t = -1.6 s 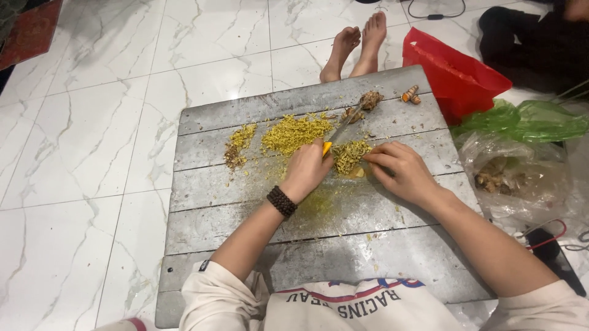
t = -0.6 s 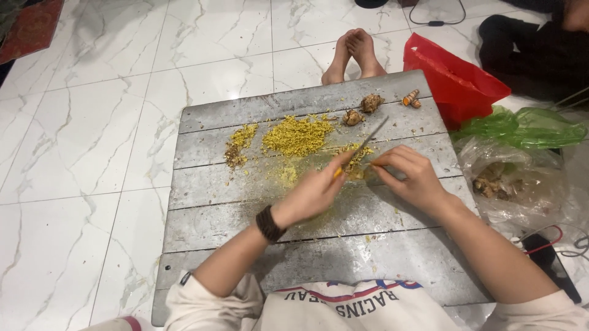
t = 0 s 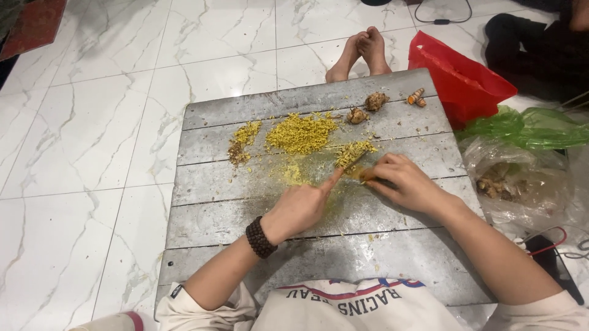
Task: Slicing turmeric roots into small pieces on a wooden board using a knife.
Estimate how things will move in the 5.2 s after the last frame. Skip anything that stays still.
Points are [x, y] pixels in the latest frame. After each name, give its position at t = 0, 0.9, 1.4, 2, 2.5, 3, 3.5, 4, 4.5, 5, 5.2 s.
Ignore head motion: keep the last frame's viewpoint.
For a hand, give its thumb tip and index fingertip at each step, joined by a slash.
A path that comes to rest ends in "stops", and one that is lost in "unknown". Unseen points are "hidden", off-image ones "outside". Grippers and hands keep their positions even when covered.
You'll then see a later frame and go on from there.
yellow-handled knife: [341, 172] [345, 178] [349, 181] [351, 186] stops
left hand: [323, 193]/[338, 170] [326, 202]/[346, 176] [330, 206]/[351, 180] [332, 210]/[353, 182] [330, 213]/[351, 185] [331, 213]/[352, 184] [333, 215]/[351, 183] [330, 215]/[347, 181] [331, 216]/[351, 186] stops
right hand: [373, 185]/[367, 181] [372, 176]/[373, 168] [375, 177]/[373, 173] [377, 179]/[376, 175] [384, 180]/[377, 175] [384, 180]/[377, 176] [383, 180]/[373, 173] [381, 179]/[370, 172] [378, 178]/[375, 174] [385, 179]/[376, 175] [387, 179]/[376, 173]

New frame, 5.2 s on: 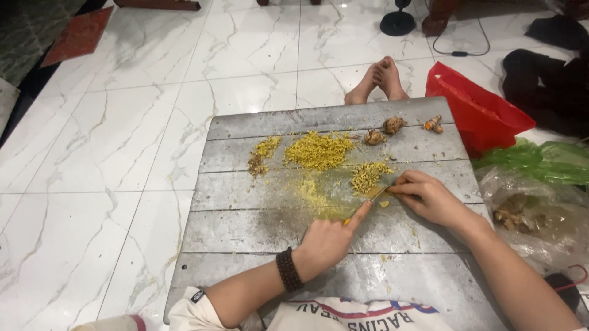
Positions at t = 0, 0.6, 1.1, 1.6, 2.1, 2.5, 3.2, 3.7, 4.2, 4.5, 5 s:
right hand: [401, 199]/[390, 192] [396, 202]/[387, 193] [393, 203]/[387, 193] [393, 203]/[388, 196] [394, 205]/[390, 199] [396, 205]/[389, 197] [395, 206]/[393, 200] [393, 205]/[389, 198] [395, 206]/[391, 199] [393, 207]/[390, 199] [390, 204]/[385, 195]

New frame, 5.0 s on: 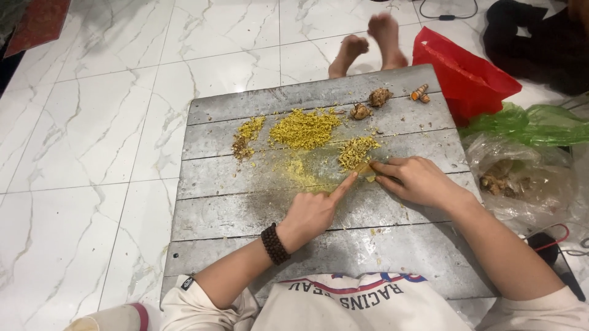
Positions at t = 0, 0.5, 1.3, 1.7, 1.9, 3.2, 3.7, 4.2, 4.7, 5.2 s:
right hand: [381, 179]/[376, 169] [360, 152]/[358, 147] [385, 163]/[378, 158] [382, 164]/[382, 159] [379, 166]/[378, 160] [383, 165]/[381, 161] [379, 166]/[379, 161] [380, 167]/[379, 160] [384, 161]/[380, 156] [383, 163]/[381, 158]

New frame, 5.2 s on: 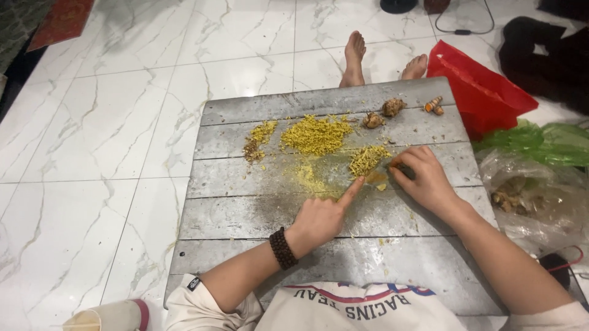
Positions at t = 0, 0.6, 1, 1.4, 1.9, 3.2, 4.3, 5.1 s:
yellow-handled knife: [358, 182] [359, 180] [362, 182] [365, 185] [365, 175] [371, 187] [362, 175] [359, 179]
left hand: [339, 210]/[362, 180] [339, 206]/[363, 176] [341, 207]/[366, 180] [341, 208]/[369, 183] [342, 199]/[368, 174] [345, 208]/[372, 183] [342, 198]/[366, 173] [342, 202]/[363, 175]
right hand: [394, 171]/[392, 166] [390, 172]/[387, 166] [395, 176]/[394, 171] [391, 175]/[391, 171] [393, 183]/[391, 174] [395, 184]/[394, 176] [393, 184]/[388, 175] [373, 198]/[373, 194]

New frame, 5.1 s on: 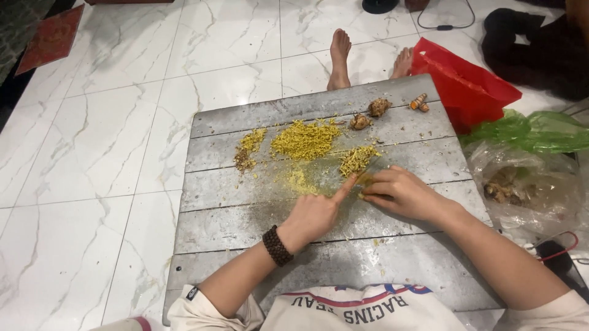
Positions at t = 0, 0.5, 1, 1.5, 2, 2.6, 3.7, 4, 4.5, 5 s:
yellow-handled knife: [351, 180] [351, 178] [340, 170] [328, 177] [330, 175] [328, 176] [347, 173] [355, 181] [355, 181] [358, 185]
left hand: [335, 204]/[355, 176] [333, 205]/[355, 176] [329, 194]/[341, 162] [329, 188]/[332, 160] [327, 184]/[335, 163] [327, 184]/[330, 167] [338, 199]/[351, 172] [339, 200]/[360, 178] [337, 200]/[360, 178] [339, 202]/[362, 183]
right hand: [366, 199]/[365, 194] [378, 182]/[376, 179] [381, 182]/[379, 178] [383, 176]/[376, 174] [385, 161]/[375, 151] [381, 164]/[384, 163] [381, 193]/[379, 180] [385, 189]/[382, 176] [385, 185]/[382, 173] [383, 189]/[382, 183]

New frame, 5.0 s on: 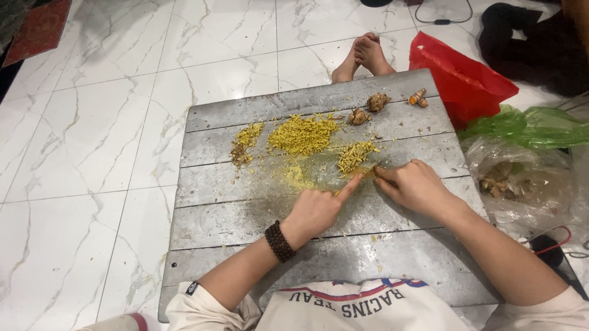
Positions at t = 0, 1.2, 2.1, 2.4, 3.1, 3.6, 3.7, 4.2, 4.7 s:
yellow-handled knife: [355, 180] [352, 185] [358, 187] [358, 191] [356, 185] [351, 186] [353, 184] [334, 164] [324, 149]
left hand: [337, 198]/[359, 178] [330, 209]/[353, 182] [333, 209]/[359, 186] [332, 219]/[357, 192] [333, 205]/[357, 184] [321, 208]/[350, 187] [325, 205]/[353, 184] [314, 189]/[332, 161] [310, 168]/[322, 134]
right hand: [380, 183]/[379, 177] [383, 183]/[383, 179] [382, 185]/[382, 179] [383, 185]/[385, 178] [385, 186]/[383, 176] [387, 187]/[384, 176] [388, 187]/[384, 177] [386, 170]/[382, 162] [380, 171]/[382, 166]

